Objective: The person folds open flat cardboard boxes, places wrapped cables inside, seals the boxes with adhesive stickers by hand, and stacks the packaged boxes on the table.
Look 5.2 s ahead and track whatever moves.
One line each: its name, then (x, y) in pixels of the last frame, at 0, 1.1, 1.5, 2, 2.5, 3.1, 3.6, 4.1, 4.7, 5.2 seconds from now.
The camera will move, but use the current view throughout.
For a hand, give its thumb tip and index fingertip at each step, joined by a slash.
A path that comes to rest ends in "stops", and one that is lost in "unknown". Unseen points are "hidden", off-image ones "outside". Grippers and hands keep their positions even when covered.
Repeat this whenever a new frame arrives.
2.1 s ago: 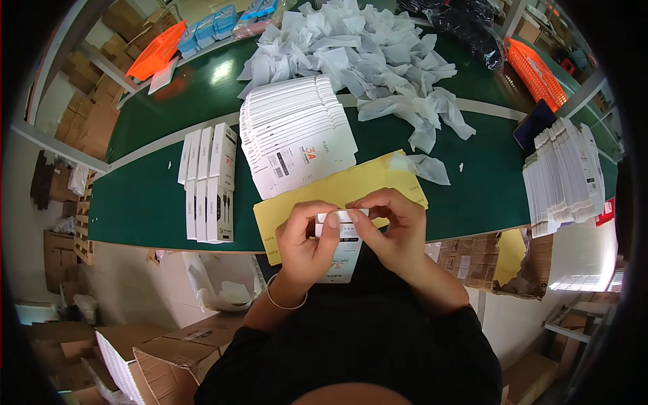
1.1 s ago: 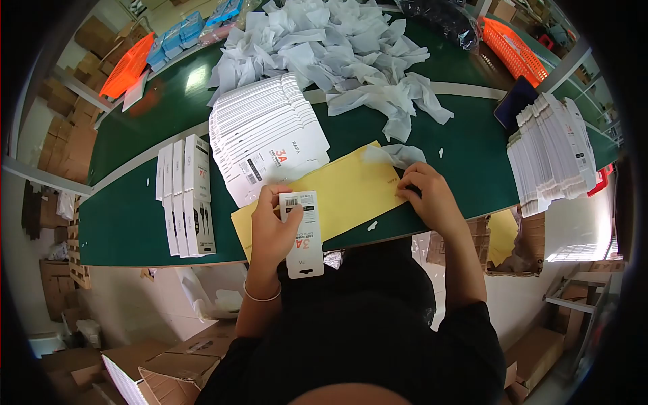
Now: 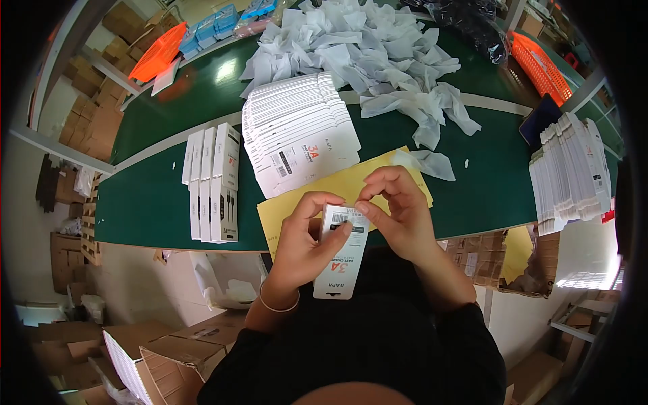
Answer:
white 3A cable box: (340, 252) (164, 216) (180, 215) (186, 212) stops
white 3A cable box: (307, 160) (307, 160) (306, 158) (297, 191) (337, 233) (332, 226) (350, 251) (338, 252) (334, 244) (289, 183)
left hand: (348, 229)/(340, 204) (186, 239)/(179, 238) (187, 243)/(190, 230) (168, 246)/(142, 213) (336, 252)/(354, 217) (337, 235)/(321, 201) (346, 256)/(336, 229) (337, 235)/(329, 202) (335, 236)/(326, 200) (280, 209)/(261, 179)
right hand: (360, 210)/(366, 185) (344, 147)/(362, 135) (341, 147)/(363, 135) (347, 172)/(363, 166) (353, 200)/(358, 191) (345, 220)/(339, 210) (377, 229)/(373, 227) (357, 221)/(355, 201) (340, 215)/(342, 206) (433, 187)/(430, 167)

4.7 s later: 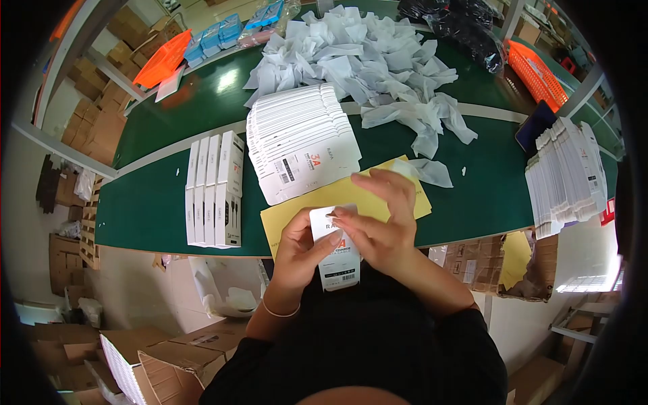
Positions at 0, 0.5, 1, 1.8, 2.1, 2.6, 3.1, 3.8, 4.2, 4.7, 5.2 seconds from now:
white 3A cable box: (336, 248) (292, 190) (338, 216) (344, 236) (350, 241) (338, 243) (336, 256) (340, 265) (343, 259) (348, 262) (335, 247)
cable in translucent white wrap: (426, 171) (426, 171) (413, 161) (356, 210) hidden hidden hidden hidden hidden hidden hidden
left hand: (338, 240)/(329, 205) (284, 214)/(266, 185) (339, 227)/(330, 202) (346, 239)/(328, 202) (353, 242)/(338, 203) (332, 229)/(322, 204) (324, 223)/(315, 208) (328, 223)/(324, 227) (338, 225)/(332, 218) (348, 249)/(344, 220) (339, 230)/(332, 204)
right hand: (343, 219)/(345, 211) (431, 193)/(428, 174) (442, 179)/(444, 164) (358, 220)/(362, 196) (359, 227)/(357, 203) (354, 230)/(360, 202) (343, 230)/(345, 217) (352, 242)/(348, 230) (359, 235)/(357, 220) (364, 234)/(363, 223) (422, 191)/(421, 184)

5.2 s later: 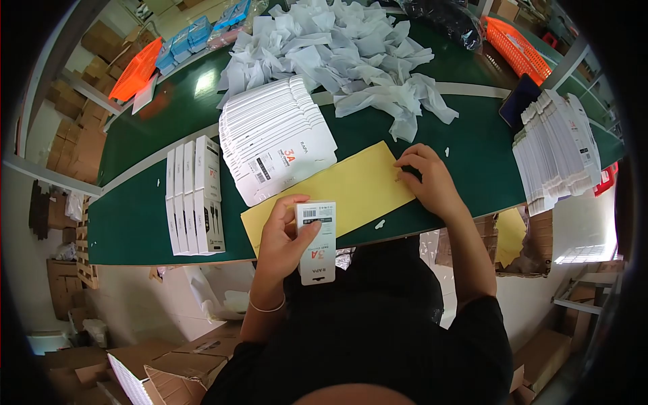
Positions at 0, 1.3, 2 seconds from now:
white 3A cable box: (317, 243) (326, 253) (325, 250)
small clear seal sticker: (399, 178) (328, 208) (325, 214)
left hand: (318, 226)/(309, 200) (328, 236)/(317, 206) (329, 240)/(318, 209)
right hand: (403, 177)/(401, 170) (337, 209)/(341, 172) (330, 215)/(331, 173)

